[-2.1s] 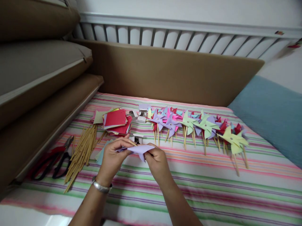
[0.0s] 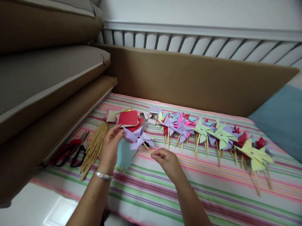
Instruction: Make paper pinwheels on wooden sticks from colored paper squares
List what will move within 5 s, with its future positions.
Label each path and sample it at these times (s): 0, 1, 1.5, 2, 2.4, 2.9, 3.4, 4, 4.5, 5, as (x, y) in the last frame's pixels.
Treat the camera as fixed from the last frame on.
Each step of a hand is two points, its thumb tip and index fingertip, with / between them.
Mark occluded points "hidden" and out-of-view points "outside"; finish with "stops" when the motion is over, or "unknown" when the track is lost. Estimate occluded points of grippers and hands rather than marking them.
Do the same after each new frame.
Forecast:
purple paper pinwheel on a wooden stick: (139, 137) (144, 132) (158, 125) (171, 126) (170, 126) (210, 128) (215, 135) (217, 138) (213, 139) (213, 139)
light blue paper square: (125, 154) (125, 154) (125, 154) (125, 154) (125, 154) (125, 154) (125, 154) (125, 154) (125, 154) (108, 156)
left hand: (124, 131)/(122, 125) (131, 139)/(135, 135) (151, 151)/(152, 145) (142, 147)/(143, 144) (137, 143)/(139, 141) (140, 144)/(139, 140) (147, 145)/(145, 140) (115, 128)/(114, 123) (89, 129)/(88, 125) (93, 131)/(93, 127)
right hand: (152, 154)/(152, 157) (156, 152)/(156, 154) (165, 147)/(164, 148) (170, 144)/(169, 144) (169, 145)/(169, 147) (201, 147)/(198, 147) (209, 152)/(208, 154) (215, 156)/(214, 152) (135, 146)/(133, 145) (124, 169)/(126, 154)

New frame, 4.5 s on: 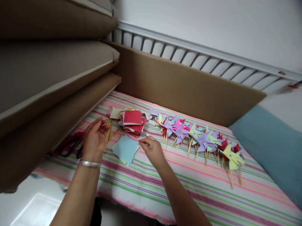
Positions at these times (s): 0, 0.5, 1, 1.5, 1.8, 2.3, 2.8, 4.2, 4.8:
light blue paper square: (126, 149) (125, 148) (126, 147) (133, 144) (144, 137) (141, 139) (136, 136) (146, 139) (147, 141)
left hand: (103, 122)/(102, 119) (106, 125)/(106, 121) (117, 126)/(116, 123) (122, 127)/(122, 130) (134, 132)/(140, 145) (136, 134)/(139, 134) (134, 135)/(134, 131) (146, 140)/(146, 139) (149, 142)/(149, 139)
right hand: (141, 143)/(139, 142) (127, 164)/(129, 150) (129, 159)/(128, 153) (145, 146)/(142, 145) (156, 144)/(153, 141) (144, 151)/(140, 148) (150, 149)/(147, 144) (148, 147)/(148, 148) (149, 146)/(149, 148)

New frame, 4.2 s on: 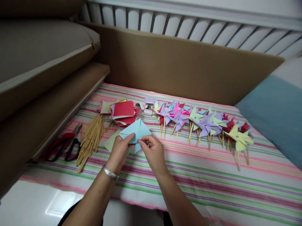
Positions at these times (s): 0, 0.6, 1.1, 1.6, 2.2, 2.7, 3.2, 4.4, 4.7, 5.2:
light blue paper square: (136, 132) (137, 134) (136, 135) (142, 141) (143, 140) (130, 134) (129, 134) (138, 136) stops
left hand: (136, 134)/(136, 132) (139, 135)/(140, 132) (138, 136)/(136, 132) (143, 143)/(143, 139) (143, 140)/(143, 138) (129, 134)/(129, 132) (129, 134)/(128, 133) (140, 140)/(139, 138) stops
right hand: (140, 140)/(140, 142) (141, 139)/(142, 141) (144, 137)/(146, 133) (143, 144)/(144, 131) (144, 139)/(146, 132) (143, 140)/(142, 130) (141, 144)/(134, 143) (141, 141)/(140, 143) stops

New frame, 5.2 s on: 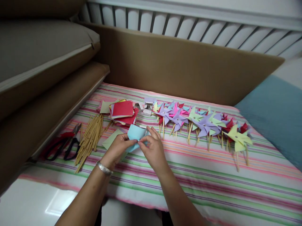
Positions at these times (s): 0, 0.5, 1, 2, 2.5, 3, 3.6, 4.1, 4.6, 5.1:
light blue paper square: (136, 136) (135, 136) (139, 138) (135, 139) (136, 138) (138, 140) (141, 140) (131, 133) (127, 133) (135, 135)
left hand: (139, 140)/(139, 138) (136, 137)/(135, 136) (141, 140)/(141, 137) (136, 137)/(136, 135) (139, 140)/(139, 135) (137, 140)/(136, 136) (140, 141)/(139, 138) (129, 134)/(128, 132) (126, 134)/(126, 132) (135, 140)/(135, 138)
right hand: (140, 142)/(139, 143) (141, 139)/(140, 140) (142, 138)/(141, 139) (140, 140)/(139, 142) (141, 140)/(140, 140) (144, 136)/(150, 126) (141, 139)/(151, 126) (147, 138)/(145, 132) (136, 145)/(130, 145) (138, 142)/(137, 143)

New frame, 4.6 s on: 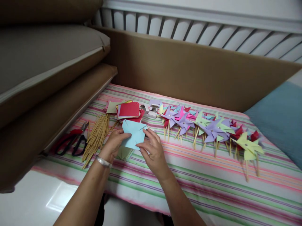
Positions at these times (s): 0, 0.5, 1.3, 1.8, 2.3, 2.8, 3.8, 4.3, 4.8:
light blue paper square: (134, 134) (141, 136) (142, 137) (146, 144) (152, 147) (150, 140) (135, 134) (141, 138) (142, 141)
left hand: (133, 134)/(132, 132) (141, 141)/(141, 139) (144, 142)/(143, 141) (144, 145)/(144, 145) (149, 147)/(148, 141) (150, 140)/(150, 138) (135, 133)/(134, 133) (143, 140)/(142, 138) (144, 141)/(143, 138)
right hand: (142, 146)/(136, 146) (144, 142)/(143, 144) (145, 143)/(144, 144) (149, 142)/(151, 133) (151, 147)/(150, 137) (151, 138)/(154, 133) (145, 144)/(141, 144) (145, 143)/(144, 144) (146, 142)/(145, 143)

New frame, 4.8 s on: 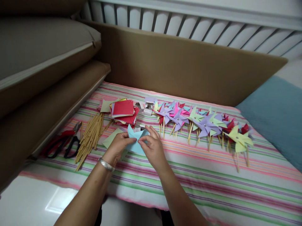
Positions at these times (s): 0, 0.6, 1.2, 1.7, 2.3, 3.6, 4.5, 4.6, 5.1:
light blue paper square: (137, 139) (130, 135) (136, 138) (136, 138) (137, 138) (144, 138) (127, 132) (128, 133) (134, 136)
left hand: (138, 139)/(138, 136) (130, 133)/(129, 132) (139, 139)/(139, 136) (139, 140)/(139, 138) (139, 140)/(139, 138) (145, 138)/(145, 136) (127, 132)/(125, 132) (127, 132)/(126, 132) (137, 136)/(136, 135)
right hand: (141, 140)/(139, 141) (141, 145)/(135, 143) (140, 142)/(140, 142) (140, 141)/(140, 142) (141, 141)/(142, 140) (144, 137)/(148, 129) (141, 145)/(135, 138) (141, 144)/(135, 140) (140, 141)/(138, 142)

